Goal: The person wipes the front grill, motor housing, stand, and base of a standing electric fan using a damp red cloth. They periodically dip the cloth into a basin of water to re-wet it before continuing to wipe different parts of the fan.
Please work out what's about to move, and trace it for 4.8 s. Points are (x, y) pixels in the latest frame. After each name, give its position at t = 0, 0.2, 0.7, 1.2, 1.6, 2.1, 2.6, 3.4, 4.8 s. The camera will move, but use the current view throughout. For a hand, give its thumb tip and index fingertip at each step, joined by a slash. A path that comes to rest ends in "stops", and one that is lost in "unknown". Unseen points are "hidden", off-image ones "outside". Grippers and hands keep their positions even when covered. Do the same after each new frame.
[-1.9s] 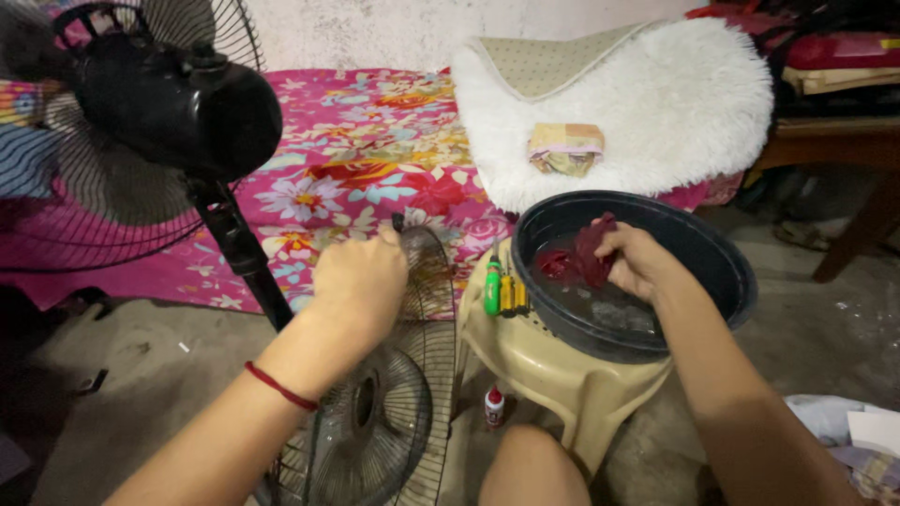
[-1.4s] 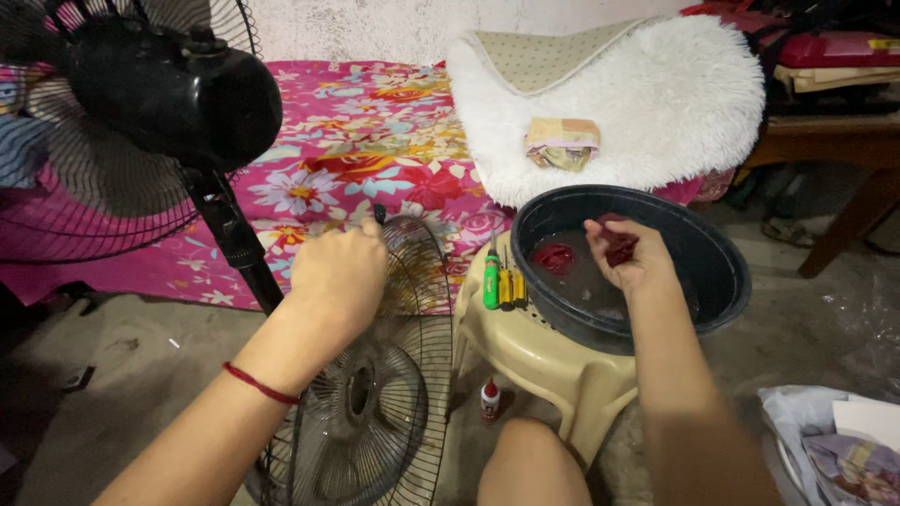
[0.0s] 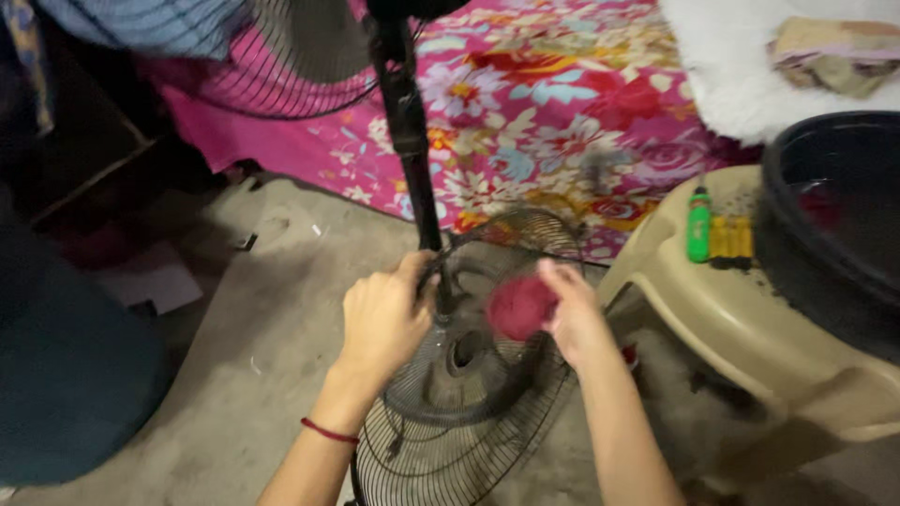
red cloth: (520, 306) (557, 282) (416, 325) (506, 263) (431, 311) (517, 263) (508, 271) (463, 290) (471, 287)
black wire front fan grill: (464, 358) (462, 377) (452, 408) (465, 405) (464, 409) (469, 403) (473, 402) (482, 409) (485, 404)
left hand: (435, 277)/(431, 258) (435, 295)/(432, 279) (416, 340)/(416, 312) (406, 359)/(413, 331) (402, 367)/(419, 333) (395, 366)/(410, 339) (400, 381)/(411, 359) (446, 359)/(433, 290) (429, 344)/(439, 320)
right hand: (538, 272)/(540, 271) (568, 291)/(588, 249) (434, 324)/(424, 293) (503, 287)/(502, 249) (451, 320)/(443, 290) (519, 266)/(523, 245) (508, 284)/(514, 269) (472, 312)/(471, 287) (490, 277)/(493, 285)

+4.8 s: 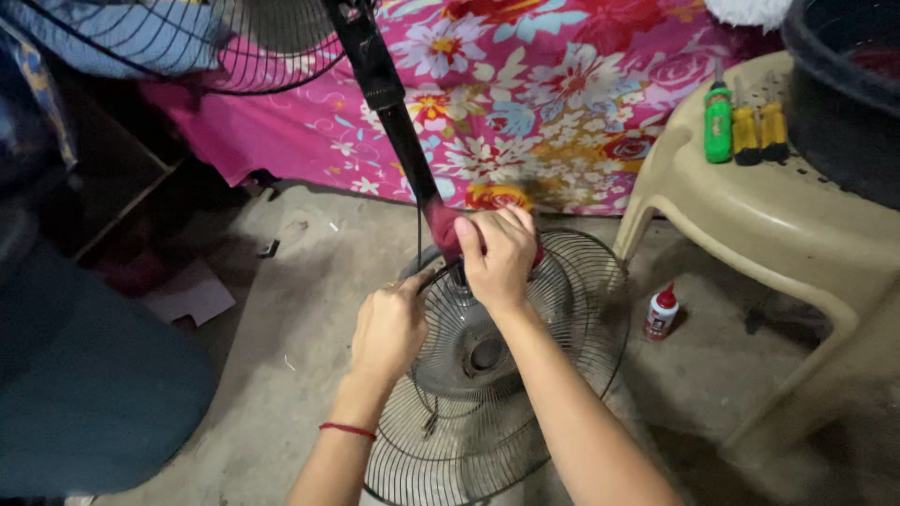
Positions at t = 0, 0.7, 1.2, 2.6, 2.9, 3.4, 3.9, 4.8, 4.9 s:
red cloth: (453, 229) (448, 245) (433, 247) (500, 205) (434, 225) (503, 183) (493, 188) (535, 235) (518, 210)
black wire front fan grill: (487, 358) (488, 366) (485, 360) (504, 346) (491, 342) (487, 349) (486, 352) (485, 359) (484, 360)
left hand: (419, 300)/(429, 274) (426, 294)/(412, 263) (411, 299)/(408, 294) (420, 303)/(420, 274) (429, 273)/(423, 274) (423, 290)/(428, 267) (432, 284)/(436, 264) (419, 290)/(424, 271) (420, 291)/(428, 271)
right hand: (471, 214)/(479, 226) (461, 216)/(479, 241) (449, 218)/(468, 236) (510, 179)/(523, 201) (415, 216)/(446, 233) (522, 142)/(504, 163) (502, 134)/(499, 164) (548, 234)/(544, 212) (532, 209)/(529, 182)

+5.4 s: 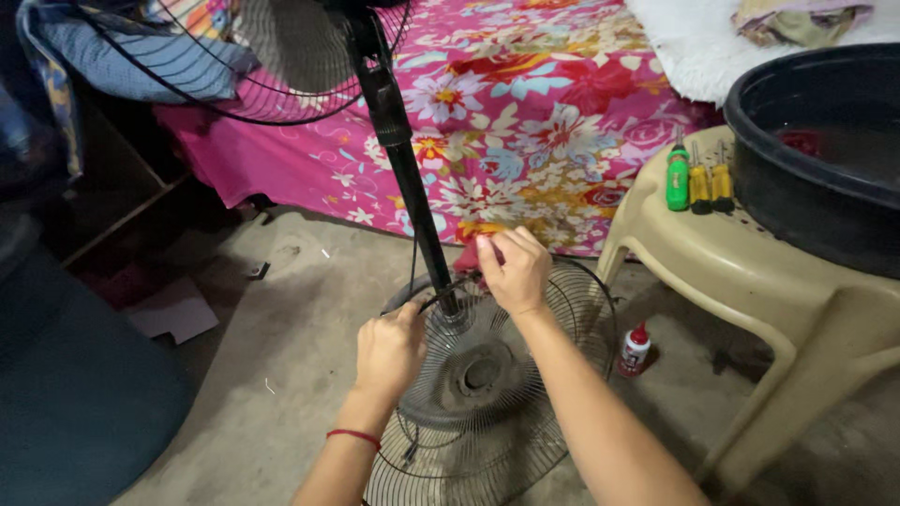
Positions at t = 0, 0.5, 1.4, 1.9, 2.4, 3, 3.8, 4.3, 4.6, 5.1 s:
red cloth: (472, 256) (448, 274) (496, 262) (429, 284) (546, 262) (537, 264) (442, 275) (427, 278) (419, 279) (447, 267)
black wire front fan grill: (481, 377) (476, 370) (477, 369) (473, 366) (485, 370) (478, 374) (477, 358) (468, 365) stops
left hand: (423, 319)/(421, 307) (437, 314)/(430, 311) (432, 318)/(432, 304) (428, 317)/(425, 307) (421, 318)/(421, 300) (417, 322)/(414, 311) (432, 298)/(434, 284) (415, 302)/(411, 300) (422, 306)/(415, 307) (426, 299)/(422, 301)
right hand: (479, 238)/(487, 243) (465, 244)/(475, 261) (510, 232)/(524, 249) (432, 274)/(450, 275) (557, 231)/(564, 241) (551, 236)/(553, 237) (439, 253)/(461, 263) (418, 280)/(438, 262) (412, 279)/(419, 263) (424, 272)/(447, 259)

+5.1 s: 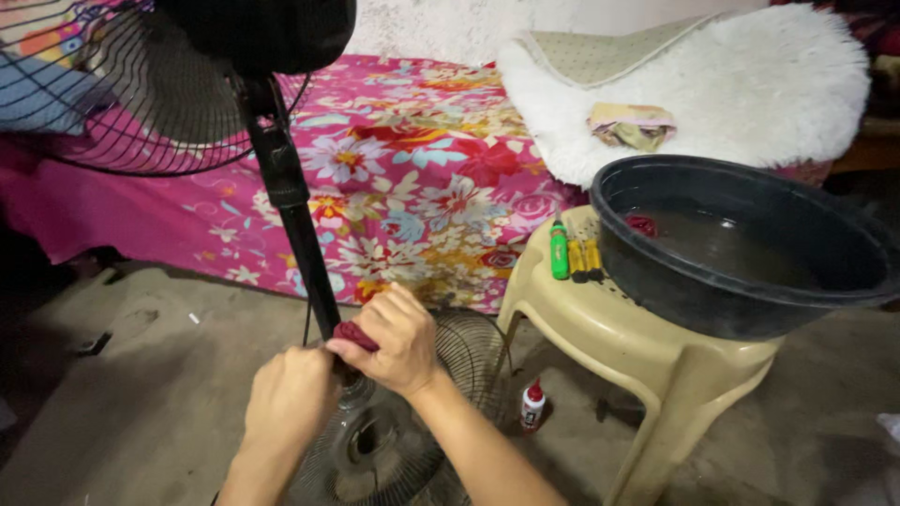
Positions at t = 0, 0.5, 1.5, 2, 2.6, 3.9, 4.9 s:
red cloth: (354, 336) (372, 339) (399, 317) (410, 312) (350, 362) (438, 302) (420, 300)
black wire front fan grill: (374, 433) (389, 418) (352, 441) (386, 419) (401, 440) (389, 439) (397, 423)
left hand: (326, 368)/(321, 371) (337, 366)/(340, 356) (309, 365)/(317, 345) (310, 382)/(307, 358) (341, 383)/(338, 379) (301, 389)/(285, 393) (316, 415)/(300, 333)
right hand: (327, 343)/(354, 326) (370, 307)/(391, 312) (424, 273)/(426, 280) (431, 273)/(431, 279) (349, 322)/(370, 336) (443, 272)/(453, 288) (424, 262)/(440, 285)

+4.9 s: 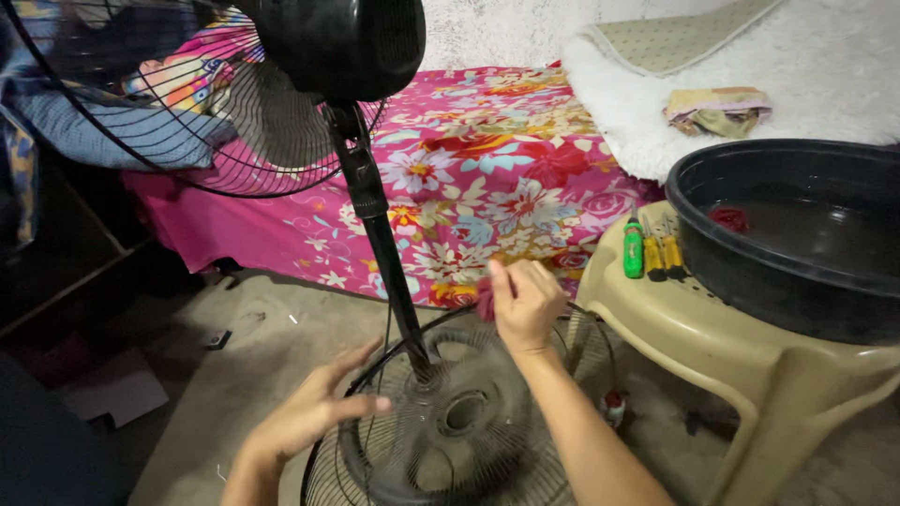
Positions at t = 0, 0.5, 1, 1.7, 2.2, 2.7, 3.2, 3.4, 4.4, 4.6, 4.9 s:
red cloth: (485, 298) (481, 284) (430, 325) (510, 273) (450, 334) (487, 322) (469, 319) (494, 319) (488, 307) (505, 293) (471, 286)
black wire front fan grill: (464, 415) (461, 430) (458, 443) (457, 439) (457, 437) (443, 436) (449, 418) (440, 410) (423, 444) (444, 457) (465, 445)
left hand: (391, 401)/(378, 327) (406, 360)/(413, 338) (405, 360)/(413, 347) (383, 357)/(394, 339) (385, 351)/(393, 332) (381, 352)/(388, 335) (374, 364)/(380, 337) (363, 376)/(369, 337) (352, 364)/(349, 360) (355, 356)/(346, 359) (357, 345)/(349, 352)
right hand: (488, 261)/(505, 285) (540, 243)/(507, 257) (414, 330)/(433, 301) (558, 233)/(520, 243) (424, 324)/(437, 298) (463, 305)/(453, 294) (461, 310)/(469, 291) (492, 301)/(499, 288) (491, 287)/(495, 282) (530, 254)/(523, 256) (473, 272)/(479, 259)

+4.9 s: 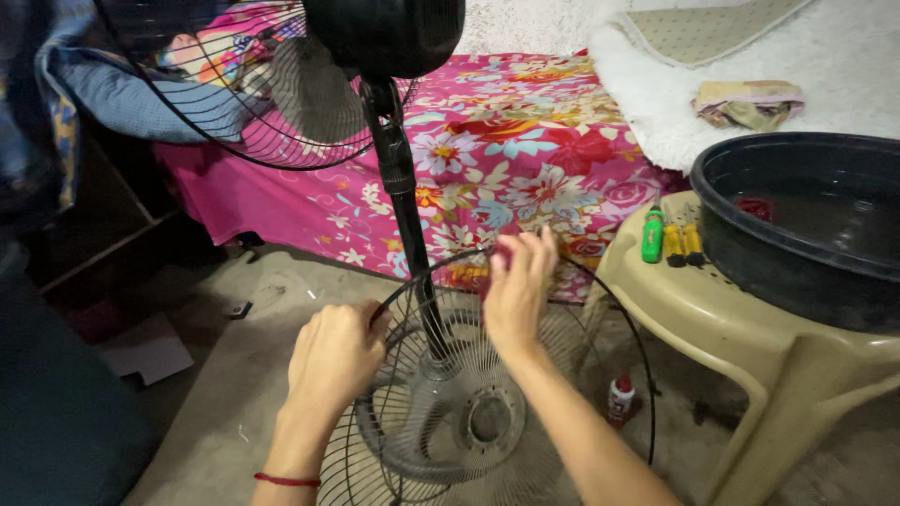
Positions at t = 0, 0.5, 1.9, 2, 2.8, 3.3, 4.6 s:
red cloth: (496, 267) (415, 255) (540, 332) (523, 364) (489, 418) (471, 451) (459, 395)
black wire front fan grill: (487, 416) (490, 417) (452, 397) (450, 404) (481, 461) (494, 469) (499, 479)
left hand: (387, 317)/(379, 324) (382, 313)/(374, 320) (342, 331)/(330, 326) (342, 344)/(329, 338) (396, 393)/(394, 386) (397, 409)/(404, 385) (427, 413)/(431, 382)
right hand: (499, 253)/(505, 240) (446, 287)/(424, 267) (557, 297)/(549, 282) (518, 327)/(508, 315) (505, 387)/(493, 368) (481, 475)/(467, 425) (472, 413)/(454, 393)

